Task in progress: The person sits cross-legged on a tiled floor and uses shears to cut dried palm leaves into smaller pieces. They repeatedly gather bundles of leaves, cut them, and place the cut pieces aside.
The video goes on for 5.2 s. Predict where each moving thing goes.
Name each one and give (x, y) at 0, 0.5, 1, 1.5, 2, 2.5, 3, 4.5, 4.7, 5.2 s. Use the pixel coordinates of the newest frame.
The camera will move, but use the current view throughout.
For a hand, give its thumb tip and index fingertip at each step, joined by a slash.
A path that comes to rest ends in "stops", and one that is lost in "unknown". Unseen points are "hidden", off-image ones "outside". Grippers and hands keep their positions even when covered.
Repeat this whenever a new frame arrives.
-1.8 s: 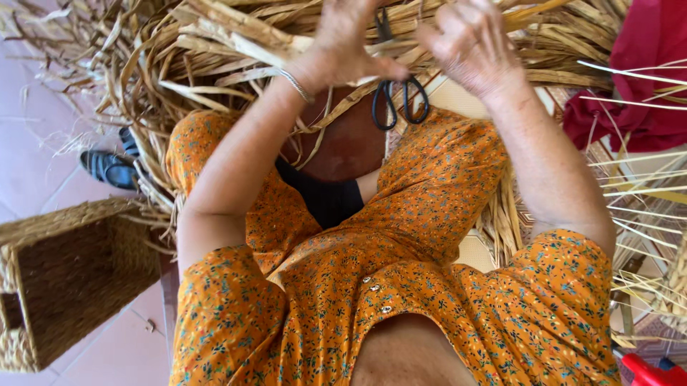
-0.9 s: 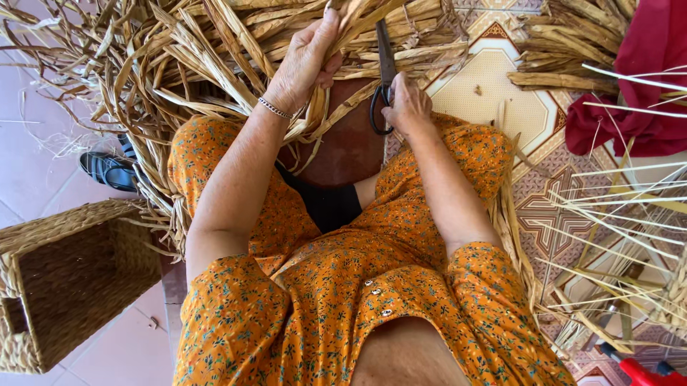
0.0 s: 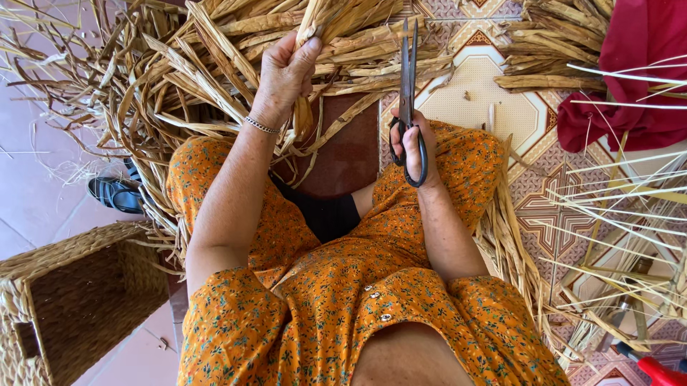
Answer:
black-handled metal shears: (407, 109) (435, 91) (443, 74) (449, 67) (463, 70) (436, 100) (410, 95) (412, 99) (424, 98) (389, 115)
bunch of long dried palm leaves: (309, 32) (323, 44) (335, 53) (339, 56) (342, 62) (325, 41) (328, 50) (333, 64) (334, 63) (318, 48)
left hand: (317, 44)/(322, 49) (328, 57)/(331, 58) (340, 70)/(338, 75) (340, 74)/(339, 79) (339, 82)/(343, 82) (319, 49)/(319, 67) (320, 49)/(318, 73) (336, 77)/(334, 84) (335, 76)/(336, 78) (329, 63)/(332, 56)
right hand: (412, 130)/(394, 112) (425, 109)/(421, 95) (435, 86)/(425, 79) (464, 80)/(425, 78) (471, 82)/(435, 79) (437, 124)/(415, 99) (408, 113)/(392, 100) (413, 127)/(397, 105) (423, 122)/(405, 106) (386, 136)/(384, 107)

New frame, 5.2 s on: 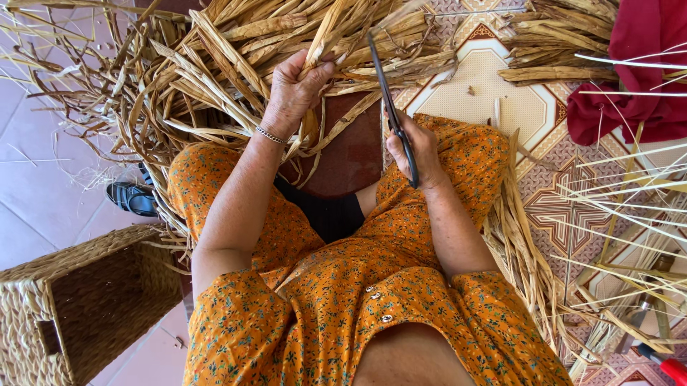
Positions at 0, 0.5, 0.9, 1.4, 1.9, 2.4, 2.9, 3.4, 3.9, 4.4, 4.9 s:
black-handled metal shears: (393, 116) (384, 118) (382, 120) (380, 119) (430, 101) (392, 91) (396, 61) (403, 51) (335, 118) (339, 128) (344, 140)
bunch of long dried palm leaves: (320, 51) (320, 51) (318, 50) (316, 53) (271, 35) (265, 39) (273, 46) (262, 27) (261, 86) (340, 138) (529, 200)
left hand: (331, 66)/(334, 59) (332, 64)/(335, 67) (331, 64)/(332, 69) (332, 68)/(333, 70) (284, 41)/(284, 51) (274, 37)/(274, 53) (278, 44)/(275, 63) (263, 35)/(272, 39) (258, 35)/(267, 45) (411, 134)/(421, 98) (392, 135)/(395, 116)
right hand: (390, 137)/(389, 107) (381, 140)/(380, 116) (377, 142)/(378, 120) (377, 140)/(375, 126) (443, 113)/(405, 109) (406, 91)/(376, 106) (421, 57)/(377, 77) (396, 61)/(387, 74) (334, 144)/(347, 110) (344, 153)/(359, 121) (591, 243)/(582, 224)

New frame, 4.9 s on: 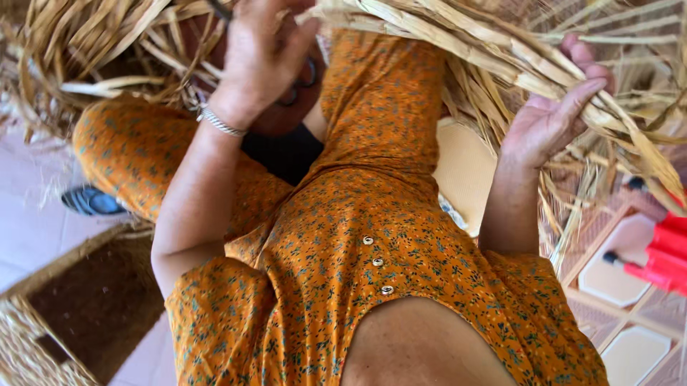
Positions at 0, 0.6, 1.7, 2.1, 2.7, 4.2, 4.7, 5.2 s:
black-handled metal shears: (263, 48) (263, 48) (263, 48) (263, 48) (263, 48) (250, 56) (268, 47) (298, 2)
bunch of long dried palm leaves: (515, 59) (522, 114) (547, 123) (547, 123) (547, 123) hidden hidden hidden
left hand: (319, 24)/outside (329, 11)/outside (233, 9)/outside (209, 8)/outside outside unknown
right hand: (597, 92)/(584, 70) (567, 151)/(555, 145) (294, 53)/(303, 50) outside outside (278, 89)/(271, 56) (274, 66)/(271, 36) (300, 17)/outside

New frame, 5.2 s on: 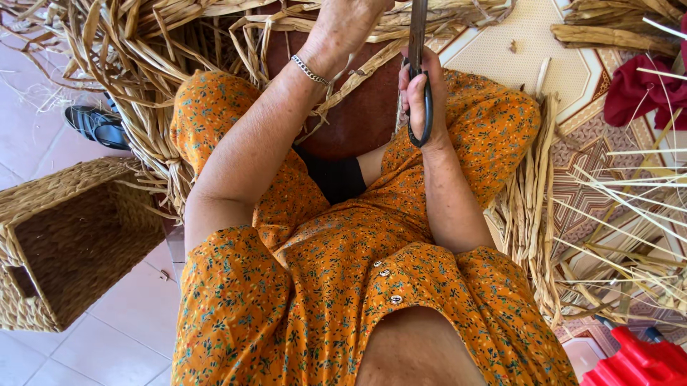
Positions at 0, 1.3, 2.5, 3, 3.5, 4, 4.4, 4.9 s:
black-handled metal shears: (415, 62) (520, 48) (441, 61) (517, 50) (534, 48) (519, 37) (455, 49) (442, 53)
bunch of pale dried palm leaves: hidden (390, 23) (395, 3) (363, 1) (383, 14) (431, 66) (412, 22) outside
right hand: (420, 76)/(407, 50) (521, 63)/(495, 35) (431, 81)/(426, 53) (517, 67)/(483, 42) (537, 62)/(503, 36) (465, 53)/(478, 48) (406, 88)/(426, 61) (431, 87)/(424, 47)

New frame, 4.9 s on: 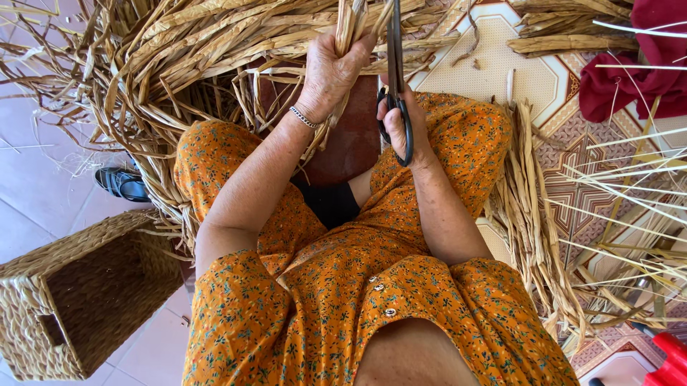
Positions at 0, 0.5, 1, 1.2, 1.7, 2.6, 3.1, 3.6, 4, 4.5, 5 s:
black-handled metal shears: (395, 80) (418, 80) (503, 73) (478, 70) (404, 77) (483, 72) (496, 71) (408, 79) (406, 80) (494, 76) (524, 75)
bunch of pale dried palm leaves: (346, 43) (357, 53) (366, 59) (375, 53) (351, 39) (355, 38) (385, 46) (367, 34) (365, 36) (375, 43) (400, 53)
left hand: (371, 39)/(371, 48) (379, 45)/(380, 42) (379, 69)/(383, 55) (382, 59)/(374, 56) (377, 43)/(373, 43) (376, 26)/(378, 24) (419, 37)/(426, 27) (397, 30)/(398, 27) (397, 38)/(397, 32) (408, 33)/(406, 18) (440, 50)/(434, 35)
right hand: (392, 110)/(385, 77) (425, 92)/(403, 77) (512, 91)/(485, 60) (484, 86)/(459, 62) (412, 97)/(393, 77) (494, 88)/(459, 65) (507, 88)/(473, 63) (412, 95)/(399, 75) (402, 100)/(400, 77) (500, 96)/(474, 64) (528, 94)/(503, 60)

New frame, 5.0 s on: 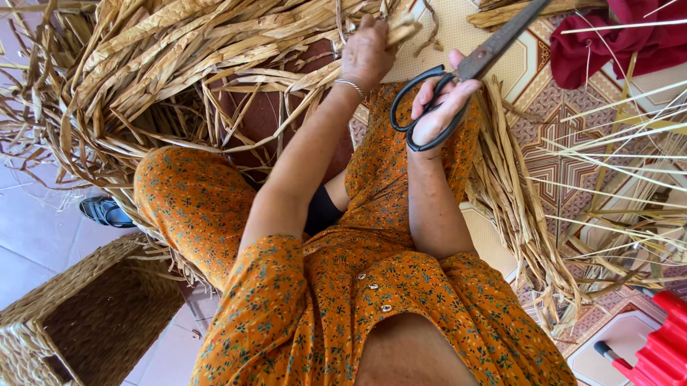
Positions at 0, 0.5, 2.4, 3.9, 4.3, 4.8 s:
black-handled metal shears: (470, 66) (355, 90) (407, 63) hidden (250, 95) (250, 95)
bunch of pale dried palm leaves: (354, 56) (298, 53) hidden hidden (309, 88) (368, 96)
left hand: (393, 49)/(385, 34) (325, 41)/(323, 45) unknown
right hand: (476, 85)/(450, 53) (363, 108)/(354, 74) (423, 76)/(393, 63) (330, 74)/(346, 67) (356, 104)/(360, 98) (444, 66)/(433, 57)

